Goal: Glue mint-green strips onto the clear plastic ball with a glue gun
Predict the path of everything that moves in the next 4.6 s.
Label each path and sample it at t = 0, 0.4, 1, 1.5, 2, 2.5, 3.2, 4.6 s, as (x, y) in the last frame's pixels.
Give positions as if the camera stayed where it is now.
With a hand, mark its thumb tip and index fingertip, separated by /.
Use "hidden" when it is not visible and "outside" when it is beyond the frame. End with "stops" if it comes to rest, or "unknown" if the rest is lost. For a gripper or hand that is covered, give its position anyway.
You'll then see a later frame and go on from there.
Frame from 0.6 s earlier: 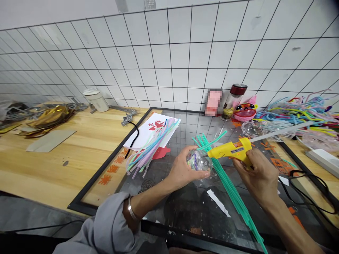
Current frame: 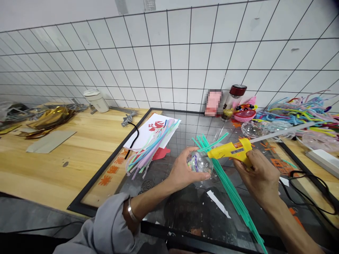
single mint-green pipe cleaner: (215, 143) (215, 142) (205, 135) (201, 132) (205, 135) (214, 145) (216, 159) (217, 163)
left hand: (210, 177)/(198, 150) (210, 176)/(198, 150) (209, 170)/(197, 149) (207, 167)/(195, 148) (209, 170)/(197, 149) (212, 179)/(202, 152) (212, 182)/(203, 154) (213, 182)/(204, 154)
right hand: (237, 156)/(244, 168) (235, 156)/(245, 167) (234, 152)/(241, 159) (236, 151)/(241, 157) (240, 148)/(245, 150) (213, 144)/(210, 148) (218, 162)/(210, 164) (214, 168)/(207, 168)

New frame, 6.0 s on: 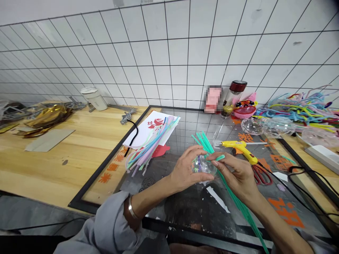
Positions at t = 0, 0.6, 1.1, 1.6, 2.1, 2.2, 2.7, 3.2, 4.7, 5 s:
clear plastic ball: (204, 168) (205, 169) (205, 169) (204, 167) (200, 163) (202, 163) (200, 163) (202, 164) stops
single mint-green pipe cleaner: (216, 158) (216, 159) (216, 158) (216, 161) (208, 145) (206, 145) (206, 144) (205, 144) (204, 141) (205, 140)
left hand: (214, 181)/(207, 155) (214, 195)/(209, 154) (211, 189)/(209, 154) (210, 184)/(206, 153) (210, 177)/(200, 149) (210, 177)/(200, 149) (211, 177)/(200, 150) (211, 178)/(200, 149) (213, 177)/(200, 148) (213, 183)/(200, 148)
right hand: (214, 162)/(211, 168) (213, 162)/(210, 166) (213, 162)/(208, 165) (210, 166)/(206, 157) (212, 164)/(211, 155) (213, 164)/(211, 155) (209, 165)/(207, 152) (214, 163)/(209, 154) (208, 163)/(208, 151) (208, 162)/(208, 150)

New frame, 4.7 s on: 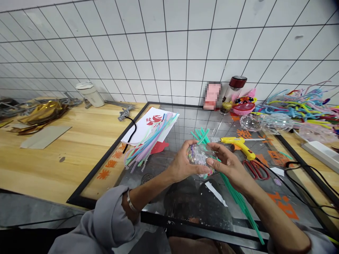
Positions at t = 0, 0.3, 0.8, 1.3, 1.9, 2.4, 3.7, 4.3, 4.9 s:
clear plastic ball: (201, 159) (202, 160) (202, 160) (202, 159) (207, 167) (209, 173) (208, 169) (203, 160) (202, 158)
single mint-green pipe cleaner: (203, 137) (204, 136) (206, 137) (207, 136) (217, 148) (219, 156) (220, 153) (205, 136) (203, 135)
left hand: (211, 172)/(199, 144) (211, 178)/(199, 144) (211, 183)/(200, 143) (210, 179)/(200, 143) (210, 189)/(208, 149) (213, 196)/(213, 154) (210, 192)/(206, 148) (210, 180)/(201, 145) (209, 176)/(199, 143)
right hand: (207, 159)/(206, 147) (207, 158)/(207, 146) (207, 158)/(207, 146) (207, 158)/(207, 145) (218, 153)/(215, 147) (219, 157)/(213, 157) (219, 156)/(217, 154) (243, 136)/(241, 134) (233, 145)/(241, 147)

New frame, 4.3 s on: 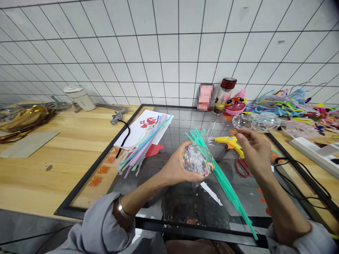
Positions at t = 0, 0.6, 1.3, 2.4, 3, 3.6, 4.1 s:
yellow hot glue gun: (230, 142) (228, 141) (233, 139) (232, 139) (235, 135) (233, 136) (230, 139)
single mint-green pipe cleaner: (199, 137) (197, 136) (199, 138) (203, 145) (191, 132) (188, 130) (196, 135)
left hand: (204, 180)/(195, 146) (204, 176)/(193, 144) (204, 179)/(194, 144) (205, 189)/(198, 147) (200, 171)/(192, 143) (198, 162)/(192, 145) (203, 175)/(192, 143)
right hand: (234, 136)/(233, 133) (227, 145)/(234, 146) (226, 146)/(236, 147) (226, 147)/(238, 151) (227, 143)/(241, 150) (225, 144)/(236, 150) (223, 147)/(236, 153)

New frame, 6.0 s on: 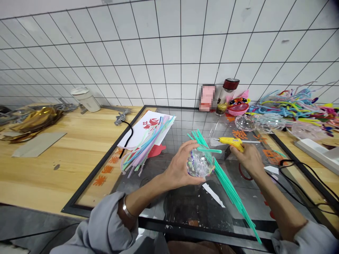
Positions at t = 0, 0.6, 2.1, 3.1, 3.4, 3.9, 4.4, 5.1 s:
single mint-green pipe cleaner: (209, 150) (209, 145) (210, 147) (204, 143) (205, 143) (205, 140) (207, 142) (207, 142)

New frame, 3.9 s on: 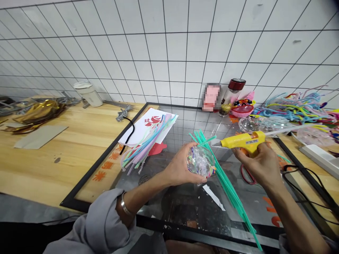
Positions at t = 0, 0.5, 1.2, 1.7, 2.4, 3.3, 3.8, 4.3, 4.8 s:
yellow hot glue gun: (246, 141) (241, 148) stops
left hand: (207, 182)/(198, 144) (207, 185)/(199, 147) (207, 186)/(200, 148) (208, 188)/(200, 148) stops
right hand: (234, 148)/(245, 152) (233, 155)/(242, 158) (233, 154)/(244, 160) (232, 156)/(243, 162) stops

